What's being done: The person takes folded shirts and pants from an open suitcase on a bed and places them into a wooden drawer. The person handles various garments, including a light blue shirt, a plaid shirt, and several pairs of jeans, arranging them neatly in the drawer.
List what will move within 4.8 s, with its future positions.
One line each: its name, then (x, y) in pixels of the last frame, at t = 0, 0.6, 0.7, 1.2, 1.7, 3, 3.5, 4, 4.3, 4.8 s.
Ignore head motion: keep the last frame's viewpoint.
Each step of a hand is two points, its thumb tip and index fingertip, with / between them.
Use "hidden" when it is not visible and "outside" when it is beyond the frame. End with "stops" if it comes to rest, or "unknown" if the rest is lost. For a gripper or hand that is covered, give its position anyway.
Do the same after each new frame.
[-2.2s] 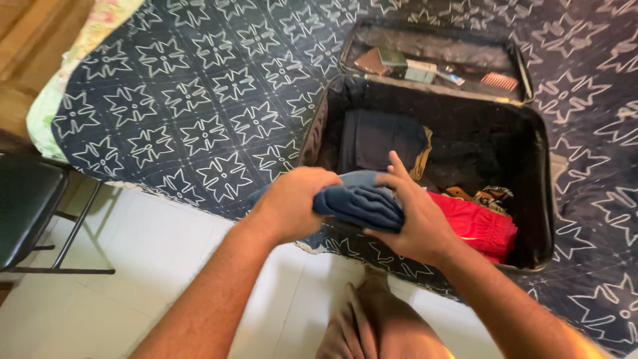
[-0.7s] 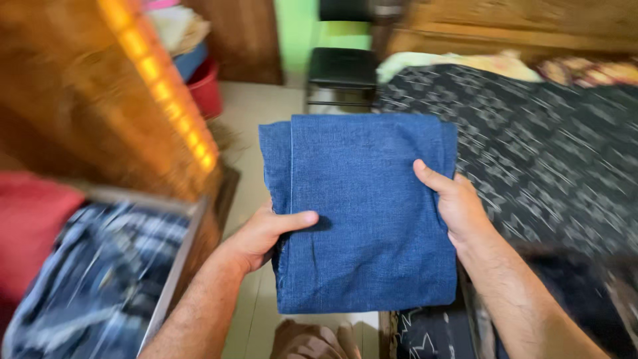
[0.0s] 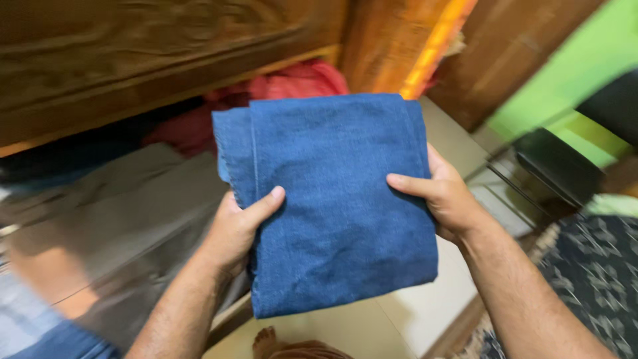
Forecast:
folded blue jeans: (334, 199) (159, 246) (165, 252) (161, 245) (158, 243) (155, 228) (155, 228) hidden hidden hidden
left hand: (281, 191)/(286, 173) (140, 270)/(136, 255) (150, 275)/(138, 264) (150, 277)/(52, 286) (172, 323)/(148, 220) (271, 246)/(219, 183) (444, 271)/(417, 197) outside/(582, 319) outside outside
right hand: (390, 179)/(387, 137) (225, 217)/(232, 178) (232, 224)/(239, 192) (231, 239)/(251, 173) (229, 282)/(189, 200) (319, 232)/(350, 179) (489, 299)/(544, 262) outside outside outside

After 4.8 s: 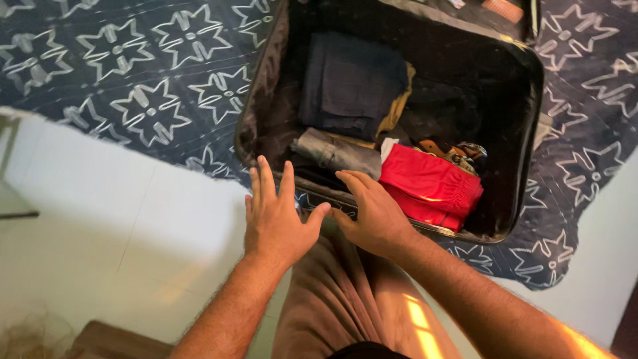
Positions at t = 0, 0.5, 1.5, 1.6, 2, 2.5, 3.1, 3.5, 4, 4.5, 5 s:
navy checked trousers: (354, 85) (354, 85) (356, 72) (355, 72) (355, 77) (358, 90) (383, 115) (410, 120) (372, 126) (306, 195) outside
left hand: (328, 210)/(284, 162) (333, 161)/(310, 119) (336, 108)/(305, 99) (334, 102)/(298, 95) (334, 93)/(309, 96) (334, 99)/(331, 103) (343, 123)/(339, 122) (349, 111)/(353, 109) (316, 129)/(299, 89) (255, 222)/(203, 187) outside
right hand: (333, 213)/(342, 172) (352, 167)/(368, 144) (365, 123)/(381, 125) (363, 124)/(384, 125) (366, 120)/(387, 124) (396, 101)/(387, 117) (398, 137)/(383, 134) (430, 153)/(418, 135) (409, 147)/(413, 129) (351, 170)/(338, 136) (260, 307)/(237, 268)

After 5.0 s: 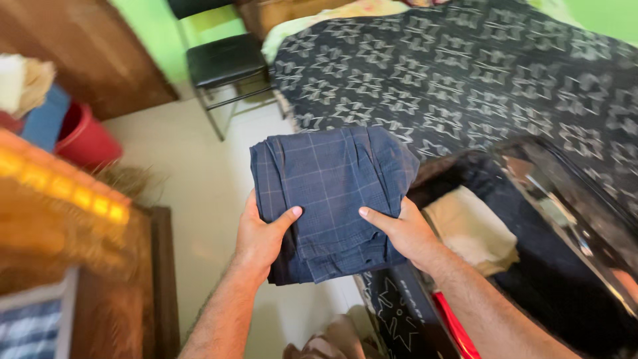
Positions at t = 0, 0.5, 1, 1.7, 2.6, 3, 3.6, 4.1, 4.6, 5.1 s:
navy checked trousers: (331, 202) (122, 294) outside hidden outside outside hidden outside outside outside
left hand: (298, 210)/(279, 181) (145, 283)/(110, 256) outside outside outside outside outside outside outside outside
right hand: (364, 213)/(363, 198) (232, 251)/(237, 227) outside/(45, 324) outside outside outside outside outside outside outside

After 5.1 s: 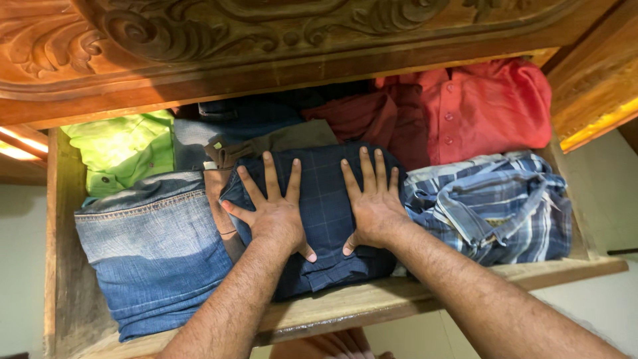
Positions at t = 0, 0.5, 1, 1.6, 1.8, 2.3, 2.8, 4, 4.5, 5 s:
navy checked trousers: (319, 216) (313, 234) (343, 241) (343, 241) (343, 241) (343, 241) (343, 241) hidden hidden hidden
left hand: (313, 261)/(298, 161) (325, 267)/(295, 164) (360, 246)/(320, 144) (448, 229)/(447, 136) (488, 244)/(505, 154) (579, 319)/outside outside outside outside outside
right hand: (346, 254)/(347, 159) (348, 263)/(349, 167) (356, 236)/(395, 160) (466, 245)/(551, 190) (508, 273)/(608, 224) outside outside outside outside outside

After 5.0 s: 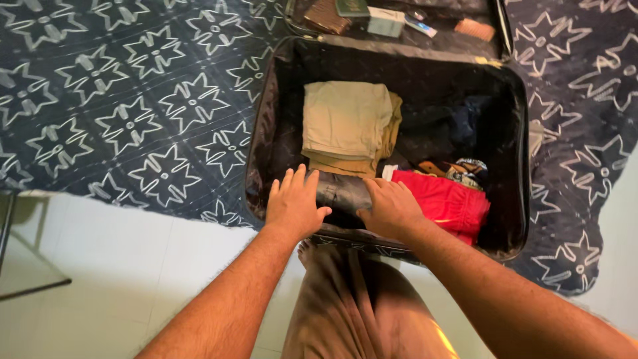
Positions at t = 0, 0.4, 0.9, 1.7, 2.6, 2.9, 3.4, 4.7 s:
gray polo shirt: (342, 191) (341, 191) (346, 194) (344, 198) (325, 161) (289, 198) (216, 326) outside
left hand: (328, 211)/(313, 169) (325, 199)/(318, 163) (329, 200)/(329, 170) (327, 189)/(333, 185) (287, 155)/(283, 146) (204, 236)/(293, 192) outside/(191, 350) outside
right hand: (360, 215)/(367, 182) (356, 207)/(362, 177) (358, 212)/(363, 187) (354, 214)/(355, 176) (349, 173)/(337, 128) (333, 208)/(299, 160) (234, 345)/(221, 293) outside

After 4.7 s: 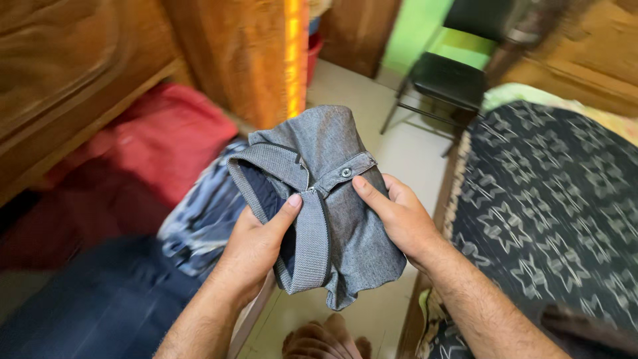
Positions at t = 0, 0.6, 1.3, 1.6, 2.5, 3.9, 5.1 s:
gray polo shirt: (317, 204) (116, 274) (7, 268) outside outside outside outside
left hand: (295, 199)/(306, 190) (127, 273)/(117, 250) (27, 265)/outside outside outside outside (256, 163)/(224, 118)
right hand: (360, 180)/(347, 184) (177, 221)/(194, 212) (72, 216)/(88, 177) (69, 218)/(70, 180) outside (23, 289)/(13, 237) (311, 189)/(322, 142)

